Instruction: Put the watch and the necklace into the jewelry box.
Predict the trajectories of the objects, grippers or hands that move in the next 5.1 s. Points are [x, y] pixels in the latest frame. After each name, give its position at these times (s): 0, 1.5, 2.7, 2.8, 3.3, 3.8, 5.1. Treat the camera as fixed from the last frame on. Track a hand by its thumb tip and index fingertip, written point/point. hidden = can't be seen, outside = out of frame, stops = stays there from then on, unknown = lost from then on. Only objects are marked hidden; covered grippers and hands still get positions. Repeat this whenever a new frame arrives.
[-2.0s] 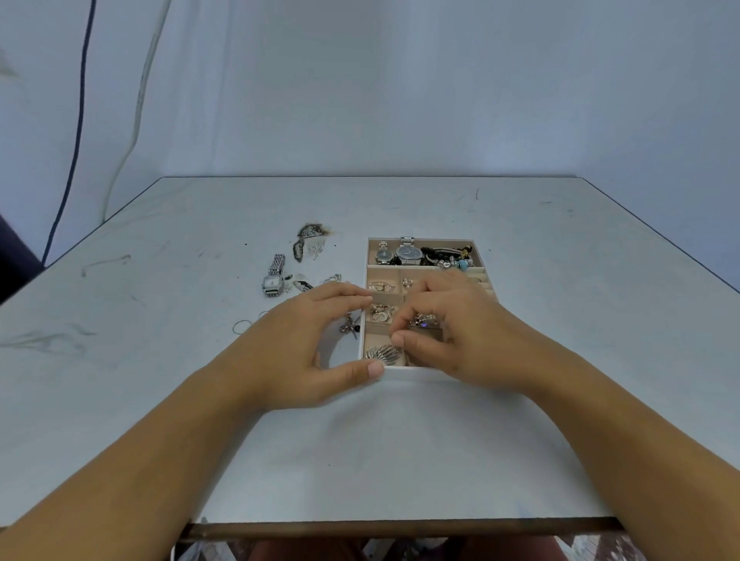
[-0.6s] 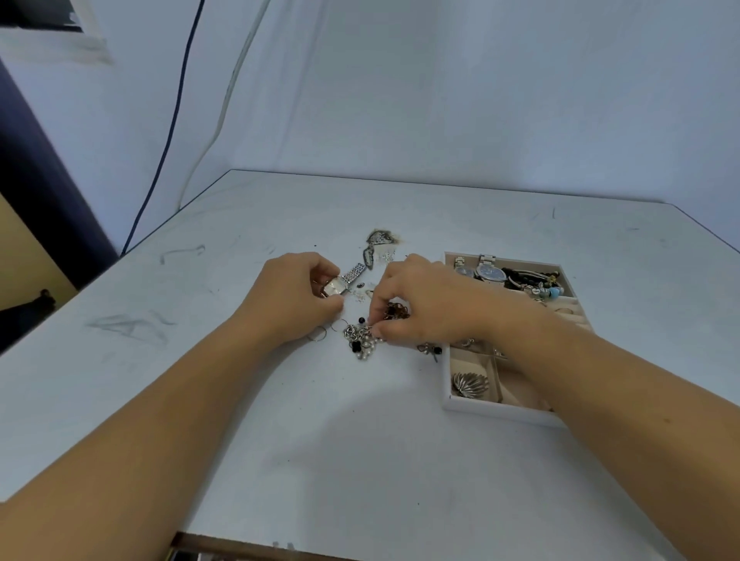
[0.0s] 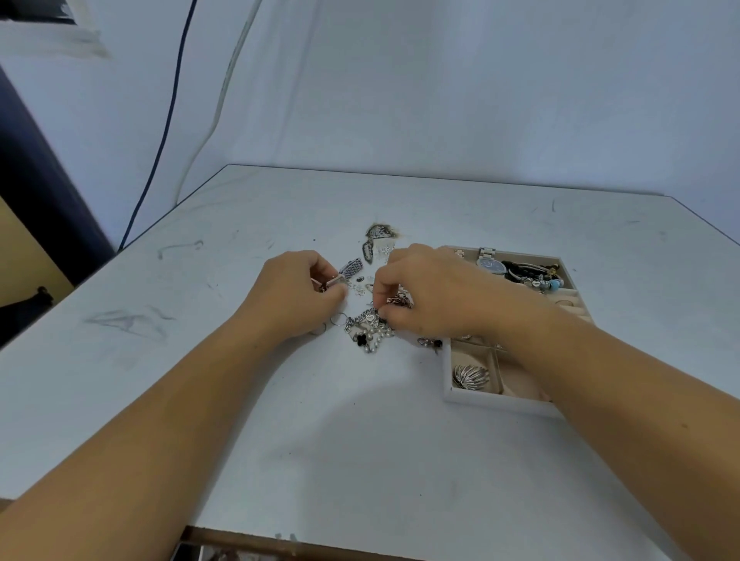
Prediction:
silver square-faced watch: [338, 279] [336, 285] [479, 246] [485, 241] [508, 251] [524, 258] [524, 268]
silver chain with black plate: [383, 313] [383, 293] [550, 188] [564, 179] [571, 212] [617, 161] [600, 175]
left hand: [346, 282]/[338, 281] [338, 268]/[335, 260] [474, 232]/[476, 219] [480, 226]/[482, 215] [505, 235]/[503, 227] [522, 243]/[517, 237] [581, 234]/[583, 227]
right hand: [378, 305]/[373, 302] [393, 265]/[378, 269] [573, 134]/[550, 128] [589, 118]/[565, 113] [595, 170]/[575, 164] [645, 109]/[624, 103] [634, 119]/[613, 109]

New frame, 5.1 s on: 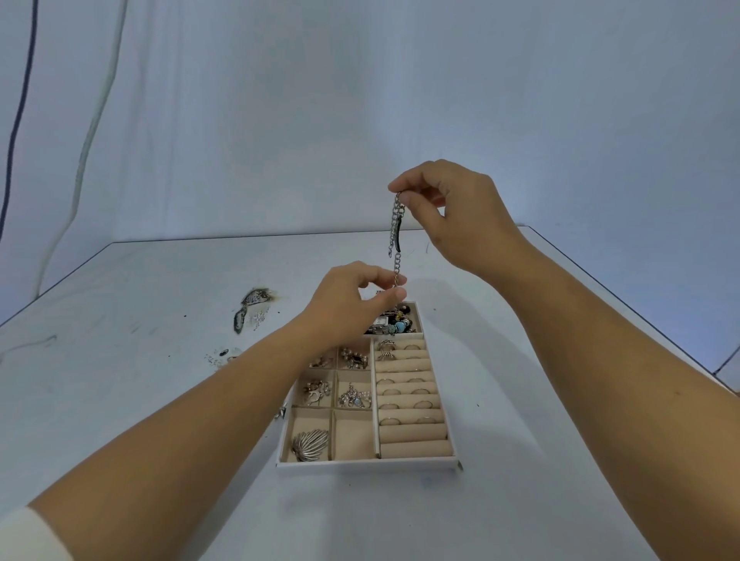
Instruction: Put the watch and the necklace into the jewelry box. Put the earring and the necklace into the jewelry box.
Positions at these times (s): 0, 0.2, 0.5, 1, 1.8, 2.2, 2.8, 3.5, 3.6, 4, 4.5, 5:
silver chain with black plate: [397, 237] [408, 246] [401, 286] [405, 283] hidden hidden hidden hidden hidden hidden hidden hidden
silver dangling earring with black bead: hidden hidden hidden hidden hidden hidden hidden hidden hidden hidden [217, 378] [223, 359]
left hand: [404, 285]/[406, 279] [397, 272]/[398, 272] [395, 263]/[394, 259] [382, 280]/[382, 271] [353, 318]/[345, 288] [351, 317]/[344, 290] [200, 357]/[207, 340] [193, 424]/[204, 397] [193, 424]/[205, 399] [194, 423]/[204, 396] [185, 404]/[194, 381] [186, 404]/[193, 385]
right hand: [407, 191]/[392, 184] [416, 204]/[401, 199] [408, 287]/[394, 272] [407, 285]/[395, 285] [409, 305]/[391, 303] [410, 304]/[381, 298] [280, 344]/[270, 335] [243, 373]/[246, 364] [248, 369]/[250, 367] [246, 378]/[250, 378] [221, 383]/[232, 371] [235, 343]/[261, 343]

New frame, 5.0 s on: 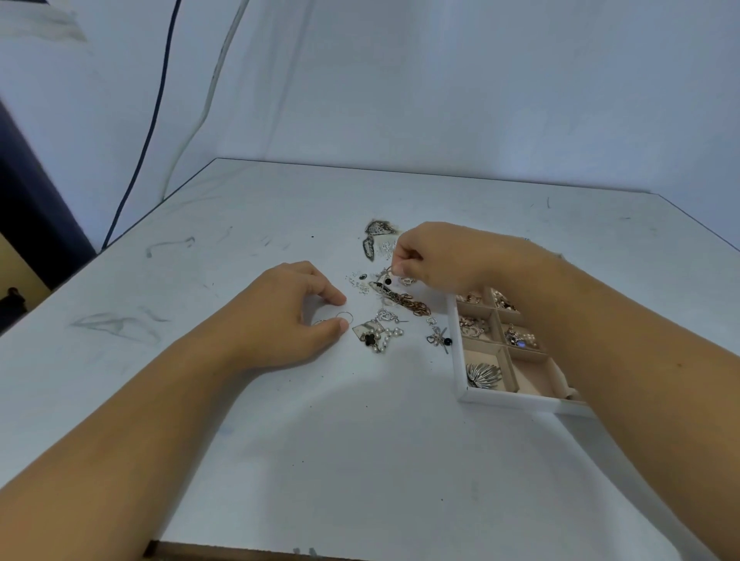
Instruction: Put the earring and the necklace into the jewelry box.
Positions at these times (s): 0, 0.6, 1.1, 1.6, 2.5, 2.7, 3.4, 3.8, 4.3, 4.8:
thin silver ring: [345, 318] [345, 318] [345, 318] [349, 314] [401, 304] [469, 301] [594, 372] [595, 381] [593, 383] [588, 387]
thin silver ring: [387, 302] [387, 302] [387, 303] [389, 306] [453, 305] [539, 302] [631, 373] [644, 370] [645, 370] [629, 387]
left hand: [350, 318]/[349, 301] [350, 317]/[350, 302] [353, 316]/[350, 308] [356, 319]/[355, 306] [398, 306]/[399, 308] [468, 304]/[470, 301] [593, 368]/[596, 361] [604, 378]/[597, 372] [592, 381]/[591, 382] [580, 382]/[579, 372]
right hand: [392, 266]/[409, 271] [383, 289]/[393, 283] [387, 296]/[397, 291] [386, 304]/[392, 300] [449, 305]/[451, 295] [542, 304]/[538, 300] [633, 366]/[627, 364] [648, 362]/[641, 360] [652, 363]/[645, 357] [632, 376]/[626, 374]

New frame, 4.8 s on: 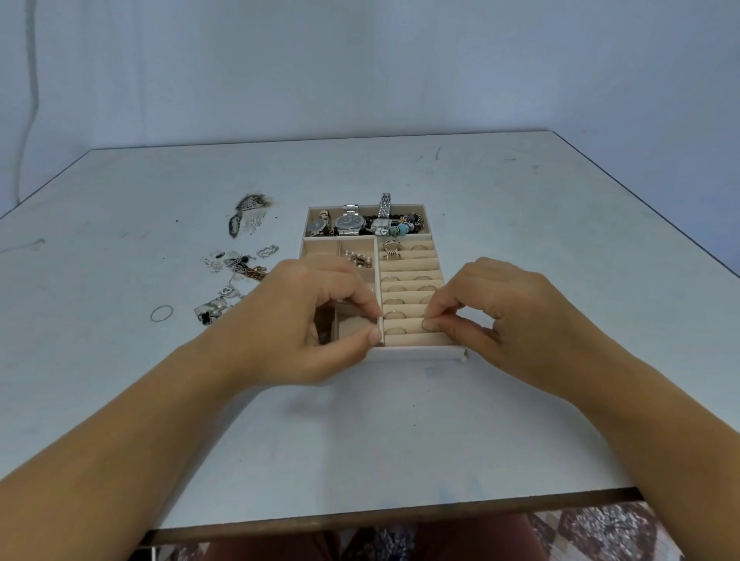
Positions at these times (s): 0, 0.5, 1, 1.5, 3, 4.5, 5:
pearl chain with black charm: [214, 309] [214, 309] [214, 309] [223, 313] [218, 314] [181, 290] [186, 289]
silver bow earring with black bead: [280, 304] [280, 304] [280, 304] hidden [252, 292] [251, 299] [261, 302]
left hand: [380, 328]/[381, 318] [367, 342]/[371, 331] [192, 307]/[199, 291] [214, 321]/[216, 313] [197, 289]/[198, 268] [179, 263]/[186, 268] [178, 270]/[180, 257]
right hand: [434, 315]/[432, 314] [426, 329]/[417, 329] [299, 290]/[291, 283] [250, 299]/[250, 287] [231, 273]/[208, 263] [234, 277]/[239, 278] [250, 282]/[260, 285]

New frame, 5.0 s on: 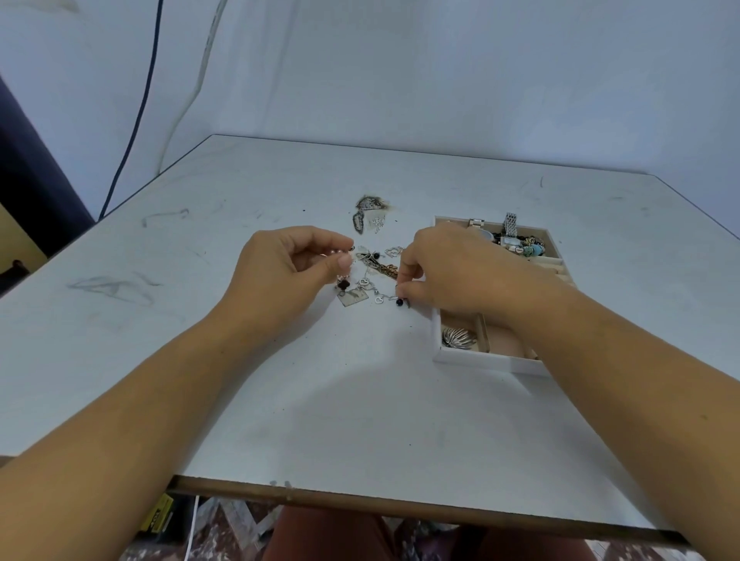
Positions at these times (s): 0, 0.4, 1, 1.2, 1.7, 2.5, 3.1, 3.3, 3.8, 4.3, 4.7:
pearl chain with black charm: [342, 275] [350, 278] [473, 272] [526, 286] [506, 340] [498, 339] stops
silver bow earring with black bead: [400, 298] [416, 266] [540, 245] [572, 258] [556, 285] [513, 329] [512, 341] stops
silver dangling earring with black bead: [375, 256] [375, 256] [375, 256] [375, 256] [375, 256] [375, 256] [375, 256] [375, 256] [372, 254] [370, 253] [361, 247]
left hand: [349, 257]/[352, 246] [357, 268]/[364, 255] [478, 242]/[492, 224] [525, 259]/[540, 240] [519, 331]/[530, 318] [495, 362]/[474, 268] [459, 292]/[423, 227] [377, 265]/[370, 228] [382, 251]/[385, 246] [375, 246]/[374, 249] [364, 233]/[368, 235]
right hand: [397, 278]/[402, 283] [414, 249]/[414, 254] [543, 230]/[541, 232] [574, 237]/[577, 241] [564, 273]/[562, 274] [516, 316]/[521, 319] [509, 308]/[496, 298] [478, 280]/[467, 270] [396, 242]/[391, 232] [390, 249]/[395, 248] [395, 248]/[394, 240]

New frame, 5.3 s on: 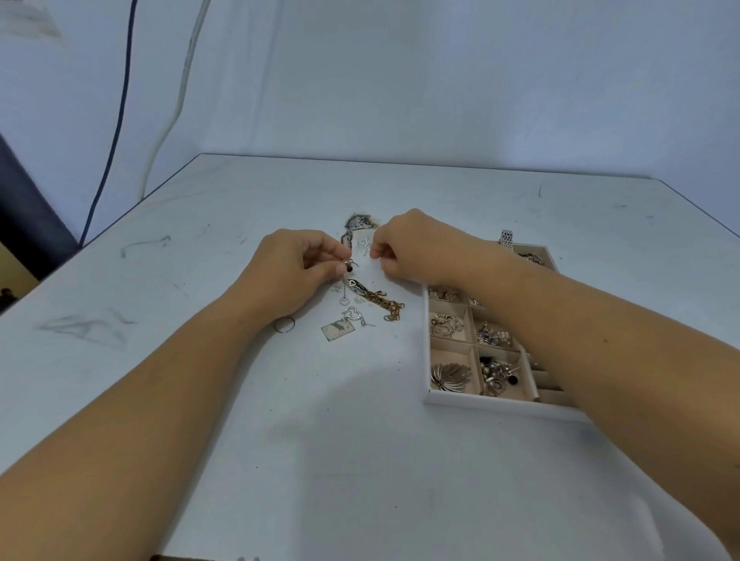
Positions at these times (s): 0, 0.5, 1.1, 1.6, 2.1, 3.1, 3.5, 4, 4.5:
silver dangling earring with black bead: [348, 270] [376, 257] [469, 270] [450, 320] [446, 328] stops
small silver earring: [372, 251] [439, 239] [508, 296] [504, 299] [474, 297] hidden hidden hidden hidden
gold chain with dark plate: [377, 298] [377, 298] [377, 298] [377, 298] [377, 298] [377, 298] [372, 296] [380, 285] [407, 279]
left hand: [342, 267]/[350, 258] [369, 259]/[376, 248] [473, 276]/[482, 261] [452, 318]/[464, 308] [457, 338]/[452, 286] [343, 311]/[348, 285] [317, 336]/[323, 299] [360, 296]/[357, 265] [416, 272]/[417, 261]
right hand: [385, 252]/[372, 253] [449, 230]/[440, 231] [513, 294]/[512, 287] [513, 299]/[506, 292] [478, 298]/[479, 289] [418, 297]/[404, 272] [398, 282]/[395, 290] [379, 243]/[375, 245] [404, 238]/[398, 236]

